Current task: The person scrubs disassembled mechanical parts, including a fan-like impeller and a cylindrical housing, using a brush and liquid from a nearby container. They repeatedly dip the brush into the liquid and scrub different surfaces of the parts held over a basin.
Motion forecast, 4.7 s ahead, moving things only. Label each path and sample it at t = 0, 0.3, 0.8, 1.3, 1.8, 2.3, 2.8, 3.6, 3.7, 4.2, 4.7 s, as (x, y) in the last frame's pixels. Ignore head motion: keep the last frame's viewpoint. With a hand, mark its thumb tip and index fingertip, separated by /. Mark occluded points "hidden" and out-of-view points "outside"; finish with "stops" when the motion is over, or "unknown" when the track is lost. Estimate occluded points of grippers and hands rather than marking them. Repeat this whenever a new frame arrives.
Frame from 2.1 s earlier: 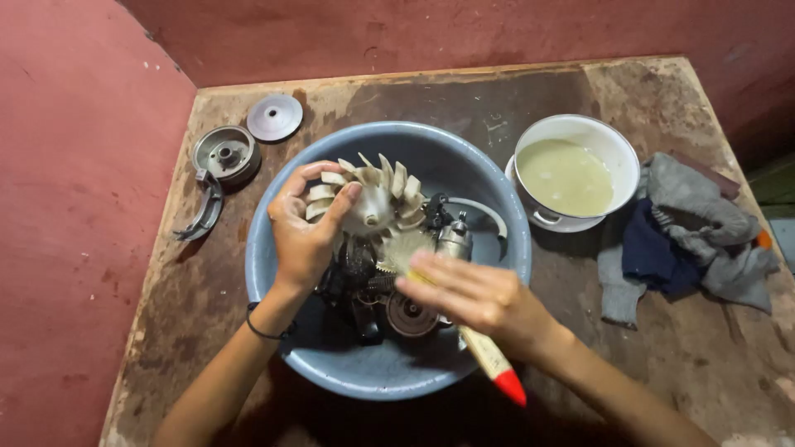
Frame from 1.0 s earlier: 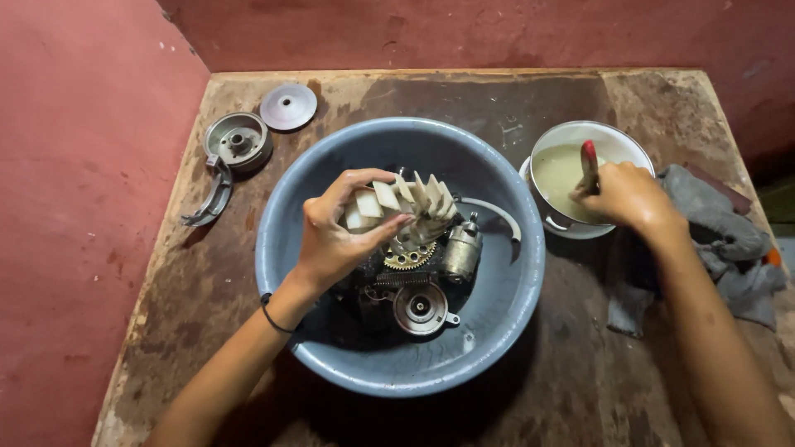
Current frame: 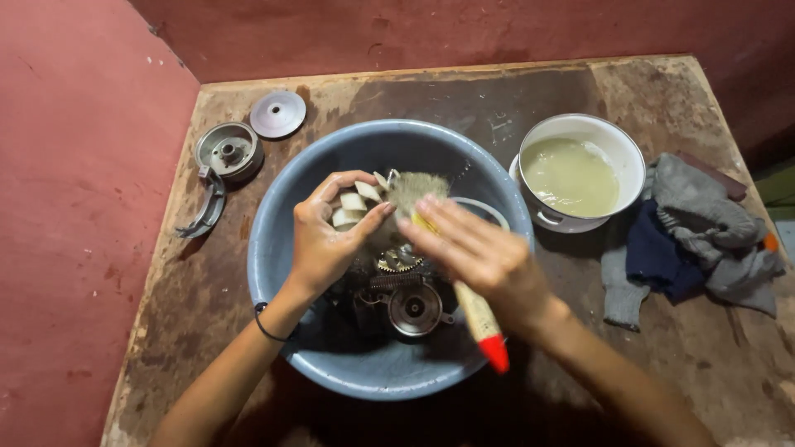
cream plastic fan impeller: (384, 210) (384, 208) (382, 206) (381, 206) (381, 210) (373, 199) (364, 194) (371, 212) (380, 221) (395, 214) (395, 208)
red-tipped wooden paintbrush: (452, 268) (481, 283) (475, 278) (471, 261) (470, 277) (461, 228) (514, 192) (433, 311) (436, 325) (469, 291) (485, 263)
left hand: (388, 208)/(374, 182) (385, 207)/(370, 179) (367, 188)/(358, 172) (373, 194)/(356, 174) (370, 197)/(358, 177) (363, 186)/(349, 172) (328, 169)/(331, 162) (288, 156)/(339, 162) (307, 159)/(347, 165) (361, 191)/(368, 168) (362, 201)/(364, 189)
right hand: (438, 249)/(414, 216) (438, 268)/(419, 240) (441, 262)/(417, 233) (444, 241)/(428, 209) (457, 268)/(416, 248) (454, 228)/(414, 203) (456, 192)/(452, 159) (417, 295)/(395, 272) (406, 320)/(384, 292) (424, 276)/(418, 241) (448, 245)/(447, 213)

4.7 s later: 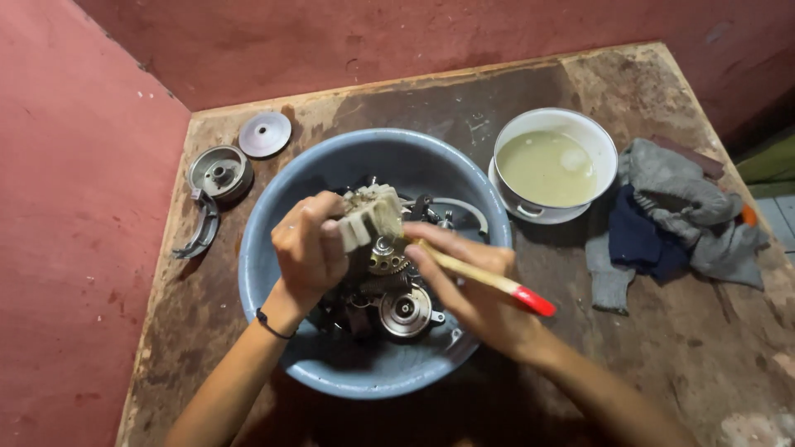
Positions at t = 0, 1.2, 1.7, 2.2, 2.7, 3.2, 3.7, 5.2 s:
cream plastic fan impeller: (368, 219) (358, 216) (362, 226) (361, 224) (351, 213) (348, 203) (375, 240) (360, 268)
red-tipped wooden paintbrush: (455, 264) (415, 275) (572, 170) (539, 194) (367, 304) (391, 309) (555, 260) (504, 255)
left hand: (334, 214)/(337, 202) (269, 184)/(319, 186) (281, 180)/(330, 193) (288, 178)/(334, 192) (264, 180)/(324, 188) (264, 174)/(313, 181) (388, 262)/(377, 212) (357, 263)/(339, 239)
right hand: (418, 250)/(414, 219) (386, 264)/(378, 240) (558, 173)/(559, 160) (494, 184)/(491, 158) (355, 301)/(323, 271) (376, 299)/(338, 274) (491, 243)/(484, 217) (452, 245)/(439, 212)

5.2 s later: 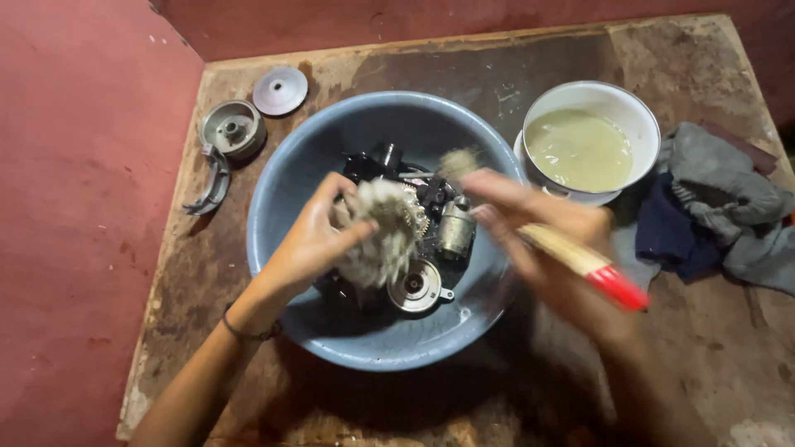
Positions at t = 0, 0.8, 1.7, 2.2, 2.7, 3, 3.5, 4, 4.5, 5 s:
cream plastic fan impeller: (376, 232) (397, 169) (411, 193) (412, 194) (402, 189) (399, 189) (408, 190) (403, 194) (415, 190) (409, 202)
red-tipped wooden paintbrush: (534, 230) (409, 253) (475, 233) (423, 254) (461, 236) (420, 271) (444, 233) (418, 275) (453, 238) (428, 277)
left hand: (374, 227)/(357, 200) (352, 117)/(390, 121) (385, 145)/(403, 150) (381, 146)/(405, 157) (366, 141)/(387, 148) (354, 136)/(385, 148) (367, 143)/(389, 153) (363, 142)/(388, 154) (383, 145)/(397, 151) (375, 152)/(393, 165)
right hand: (478, 215)/(469, 178) (378, 236)/(363, 209) (451, 219)/(436, 189) (409, 239)/(382, 214) (437, 227)/(422, 203) (414, 255)/(378, 236) (429, 222)/(403, 183) (413, 273)/(375, 252) (436, 230)/(411, 195) (424, 266)/(396, 249)

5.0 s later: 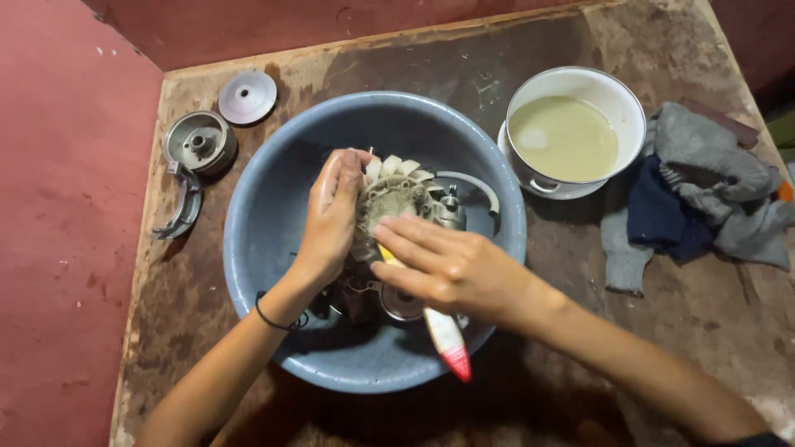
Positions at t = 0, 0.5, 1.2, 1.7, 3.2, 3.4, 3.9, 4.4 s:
cream plastic fan impeller: (393, 207) (395, 207) (387, 208) (384, 207) (394, 215) (396, 214) (388, 200) (373, 172)
red-tipped wooden paintbrush: (420, 286) (463, 256) (580, 128) (574, 130) (451, 230) (479, 254) (467, 227) (437, 239)
left hand: (351, 159)/(372, 169) (361, 155)/(380, 161) (342, 152)/(366, 164) (329, 149)/(362, 161) (353, 154)/(382, 172) (353, 159)/(375, 173) (348, 154)/(368, 161) (334, 165)/(331, 144)
right hand: (414, 274)/(383, 259) (453, 246)/(408, 241) (578, 134)/(578, 117) (549, 141)/(548, 148) (434, 220)/(404, 200) (441, 270)/(403, 248) (446, 219)/(438, 191) (430, 228)/(429, 180)

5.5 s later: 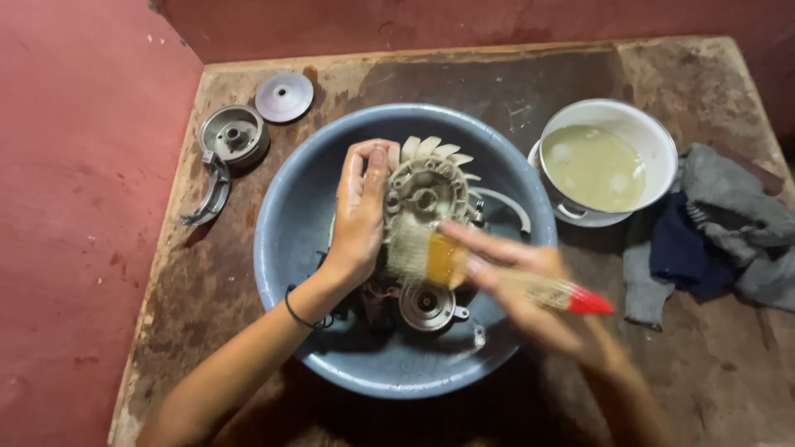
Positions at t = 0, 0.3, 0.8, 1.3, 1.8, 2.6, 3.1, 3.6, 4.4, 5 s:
cream plastic fan impeller: (422, 196) (424, 205) (412, 193) (421, 175) (428, 180) (418, 171) (424, 175) (428, 187) (434, 196) (427, 190)
red-tipped wooden paintbrush: (494, 273) (498, 254) (511, 207) (507, 231) (510, 235) (508, 219) (498, 250) (535, 246) (487, 272) (525, 250)
left hand: (378, 155)/(396, 153) (378, 156)/(400, 159) (381, 163)/(387, 150) (394, 169)/(385, 140) (402, 180)/(391, 146) (401, 170)/(379, 139) (394, 164)/(384, 132) (389, 167)/(385, 137) (397, 173)/(399, 150) (393, 171)/(391, 143)
right hand: (467, 267)/(446, 225) (484, 243)/(467, 197) (497, 192)/(470, 177) (497, 217)/(469, 201) (530, 208)/(511, 185) (508, 210)/(479, 197) (509, 223)/(484, 205) (509, 257)/(478, 233) (488, 258)/(463, 224) (516, 244)/(495, 205)

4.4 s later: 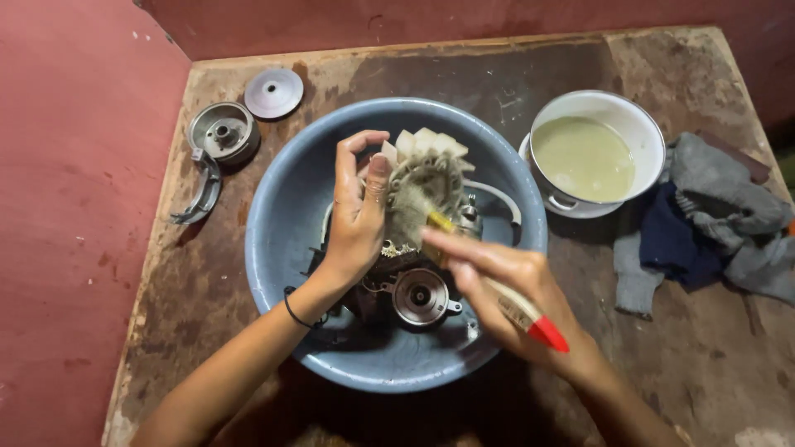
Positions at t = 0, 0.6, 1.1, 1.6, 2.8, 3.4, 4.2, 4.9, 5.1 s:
cream plastic fan impeller: (422, 186) (414, 180) (384, 162) (310, 140) (394, 218) (404, 204) (411, 195) (415, 210) (410, 214)
red-tipped wooden paintbrush: (477, 263) (516, 240) (571, 253) (622, 164) (459, 251) (459, 273) (422, 276) (443, 272) (470, 270)
left hand: (383, 162)/(386, 139) (379, 160)/(377, 131) (322, 142)/(329, 124) (219, 132)/(248, 126) (378, 159)/(394, 163) (365, 150)/(381, 151) (367, 150)/(367, 148) (384, 160)/(371, 159) (379, 167)/(364, 165)
right hand: (477, 249)/(451, 214) (506, 234)/(484, 194) (534, 269)/(508, 238) (592, 166)/(602, 151) (439, 228)/(406, 192) (466, 259)/(416, 221) (428, 251)/(387, 224) (440, 247)/(400, 225) (464, 254)/(424, 223)

